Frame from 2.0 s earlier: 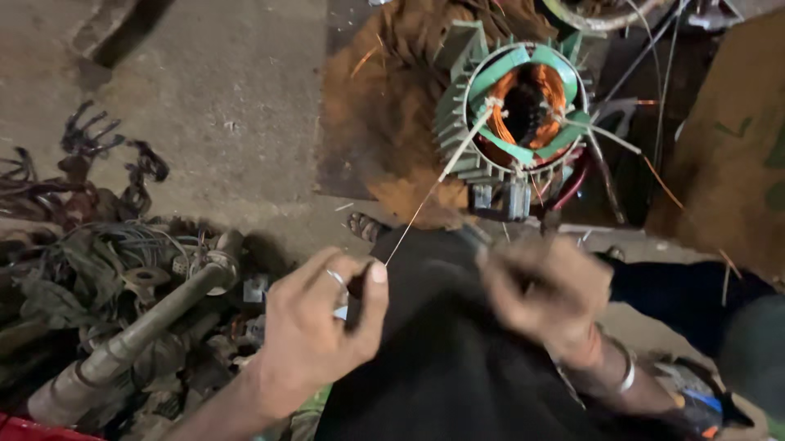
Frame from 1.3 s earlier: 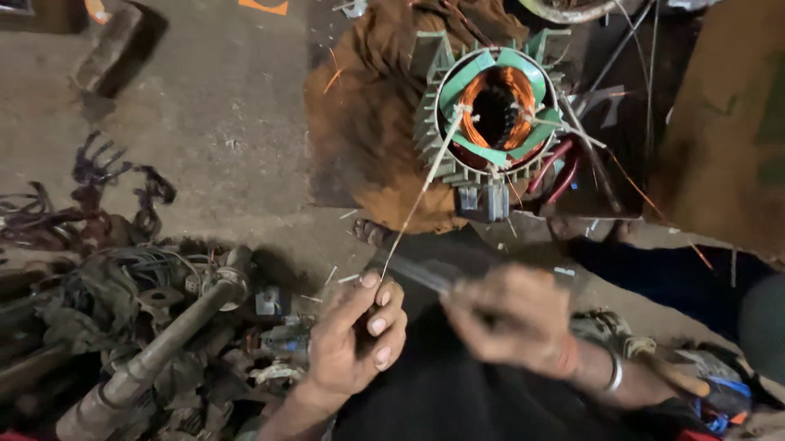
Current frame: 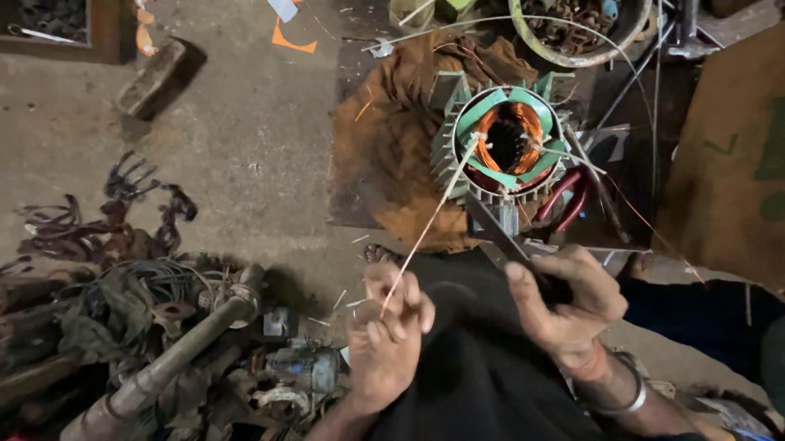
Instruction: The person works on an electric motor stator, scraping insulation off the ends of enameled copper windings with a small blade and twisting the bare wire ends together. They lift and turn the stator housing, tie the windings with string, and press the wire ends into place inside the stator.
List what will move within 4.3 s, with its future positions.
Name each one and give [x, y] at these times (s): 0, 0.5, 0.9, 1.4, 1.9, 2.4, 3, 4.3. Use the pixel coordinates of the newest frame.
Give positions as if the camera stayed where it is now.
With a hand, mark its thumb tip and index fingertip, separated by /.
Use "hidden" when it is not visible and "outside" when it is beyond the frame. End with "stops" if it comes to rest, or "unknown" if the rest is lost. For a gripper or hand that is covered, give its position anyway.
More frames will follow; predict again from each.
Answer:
small metal scraping blade: [500, 238] [490, 251] [444, 317] [457, 338] [419, 319] [421, 328] [481, 269] [453, 259]
sleeved copper lead wire: [438, 208] [407, 184] [442, 227] [451, 241] [421, 209] [417, 209] [406, 187] [415, 214]
left hand: [366, 337]/[394, 336] [307, 253]/[299, 241] [381, 300]/[393, 319] [382, 306]/[388, 338] [358, 286]/[362, 319] [344, 287]/[346, 323] [288, 370]/[297, 346] [360, 301]/[371, 325]
right hand: [509, 275]/[525, 273] [506, 274]/[524, 268] [477, 319]/[483, 315] [476, 319]/[488, 324] [455, 295]/[465, 294] [456, 318]/[469, 328] [497, 295]/[516, 288] [469, 290]/[468, 305]

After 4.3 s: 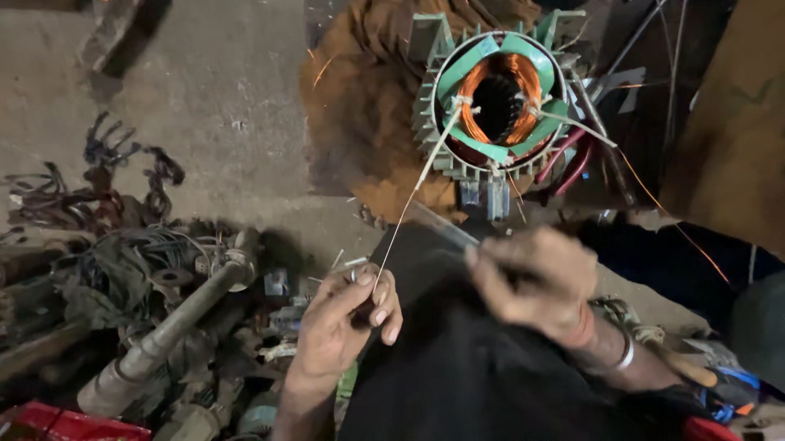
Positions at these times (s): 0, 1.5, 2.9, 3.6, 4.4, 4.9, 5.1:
small metal scraping blade: [454, 234] [464, 271] [442, 253] [452, 287] [456, 227] [451, 239] [458, 300]
sleeved copper lead wire: [416, 189] [396, 160] [461, 170] [403, 146] [413, 181] [423, 177] [430, 177]
left hand: [362, 277]/[374, 300] [262, 232]/[257, 224] [343, 301]/[344, 340] [278, 246]/[294, 259] [380, 278]/[383, 307] [365, 279]/[366, 312] [359, 300]/[355, 336]
right hand: [470, 264]/[469, 280] [487, 288]/[504, 281] [462, 273]/[469, 284] [477, 299]/[491, 291] [472, 254]/[477, 264] [454, 289]/[473, 294] [490, 310]/[507, 303]

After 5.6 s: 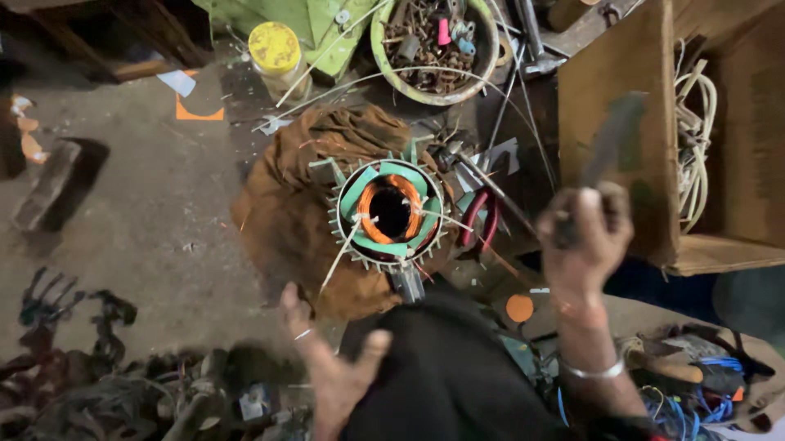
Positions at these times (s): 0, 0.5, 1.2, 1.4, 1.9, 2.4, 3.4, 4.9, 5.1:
motor stator with copper windings: [389, 211] [387, 209] [387, 191] stops
small metal scraping blade: [607, 149] [443, 94] [496, 213] [515, 240] [455, 331] [408, 345] [410, 363] [405, 352] [420, 293]
brown cloth rag: [307, 208] [302, 205] [313, 176] stops
sleeved copper lead wire: [473, 232] [473, 232] [473, 232] [473, 232] [392, 296] [396, 290] [395, 288] [385, 286] [384, 283]
left hand: [383, 340]/[290, 302] [417, 307]/[301, 260] [141, 159]/[171, 134] [286, 314]/[300, 290] [397, 400]/[382, 398] [389, 387]/[386, 391] [393, 389]/[384, 396] [384, 390]/[375, 399] [371, 398]/[368, 402]
right hand: [586, 194]/[592, 194] [454, 133]/[450, 132] [493, 243]/[490, 236] [514, 264]/[515, 263] [472, 345]/[479, 333] [447, 340]/[439, 332] [439, 350]/[433, 339] [435, 343]/[449, 347] [449, 304]/[452, 300]

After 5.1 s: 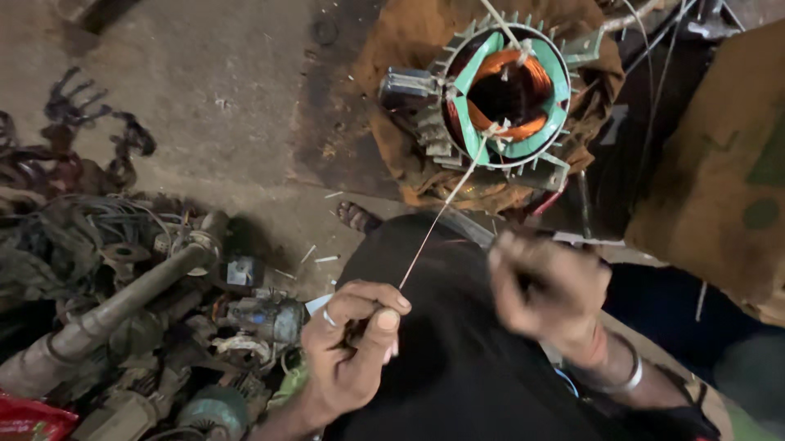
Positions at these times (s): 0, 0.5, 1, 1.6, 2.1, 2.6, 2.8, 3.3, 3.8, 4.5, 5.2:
small metal scraping blade: [473, 232] [475, 224] [471, 226] [459, 245] [472, 217] [490, 258] [482, 252] [433, 301] [437, 300] [483, 226] [448, 270]
sleeved copper lead wire: [445, 205] [440, 200] [437, 199] [440, 204] [438, 201] [427, 180] [430, 191] [451, 208] [448, 208] stops
left hand: [388, 313]/[383, 316] [353, 296]/[361, 302] [387, 318]/[382, 321] [396, 317]/[381, 328] [379, 308]/[369, 319] [343, 205]/[335, 192] [385, 269]/[380, 251] [396, 319]/[415, 327] [393, 321]/[409, 328] [387, 317]/[392, 319] [384, 315]/[391, 320]
right hand: [499, 255]/[507, 252] [498, 258]/[507, 249] [493, 258]/[502, 253] [492, 254]/[501, 268] [495, 252]/[501, 242] [518, 282]/[529, 269] [507, 279]/[519, 265] [477, 294]/[480, 288] [471, 297]/[473, 286] [493, 266]/[490, 277] [484, 285]/[491, 271]

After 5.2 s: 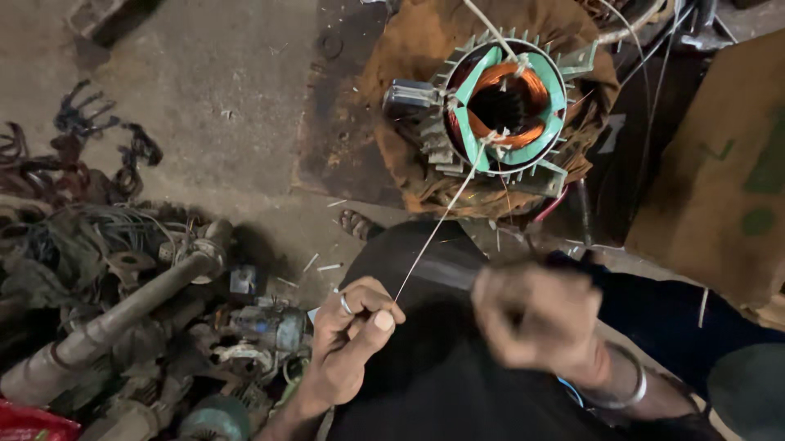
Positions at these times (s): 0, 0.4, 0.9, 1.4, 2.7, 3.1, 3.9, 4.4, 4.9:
small metal scraping blade: [449, 274] [432, 305] [507, 247] [496, 252] [461, 267] [455, 278] [448, 278] [462, 263] [467, 232]
sleeved copper lead wire: [446, 211] [445, 211] [458, 209] [425, 184] [442, 216] [440, 217] [444, 211] [433, 214] [416, 210]
left hand: [386, 317]/[394, 323] [386, 317]/[391, 325] [410, 333]/[419, 330] [336, 216]/[335, 199] [398, 309]/[407, 316] [403, 312]/[405, 315] [381, 317]/[390, 291] [380, 305]/[377, 301] [357, 310]/[364, 315]
right hand: [484, 289]/[490, 275] [473, 304]/[479, 302] [543, 268]/[558, 252] [521, 274]/[533, 257] [493, 272]/[508, 293] [491, 278]/[504, 292] [485, 282]/[493, 283] [479, 283]/[497, 290] [496, 272]/[502, 258]

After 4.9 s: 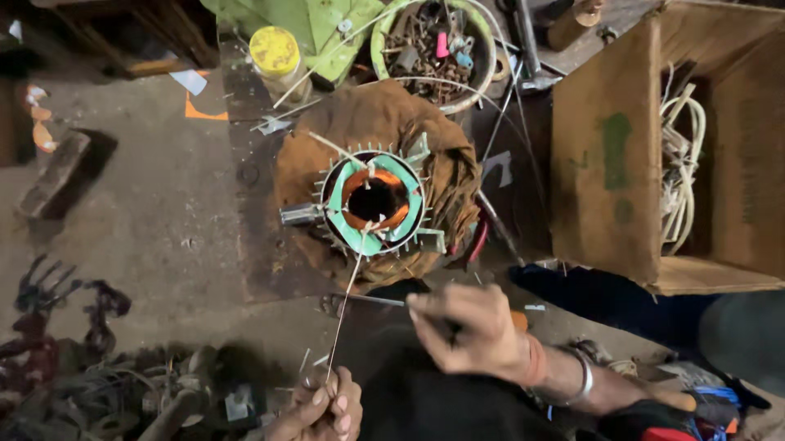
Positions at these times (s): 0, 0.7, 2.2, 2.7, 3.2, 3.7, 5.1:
small metal scraping blade: [383, 300] [419, 305] [392, 291] [396, 290] [396, 289] [386, 319] [386, 348]
left hand: [320, 401]/[329, 403] [305, 410]/[317, 398] [349, 392]/[353, 392] [330, 388]/[327, 383] [341, 399]/[320, 378] [319, 389]/[316, 376] [291, 401]/[302, 416]
right hand: [418, 326]/[416, 313] [447, 317]/[451, 304] [423, 310]/[425, 300] [423, 309]/[413, 315] [420, 312]/[412, 296] [409, 331]/[412, 325] [419, 370]/[420, 361]

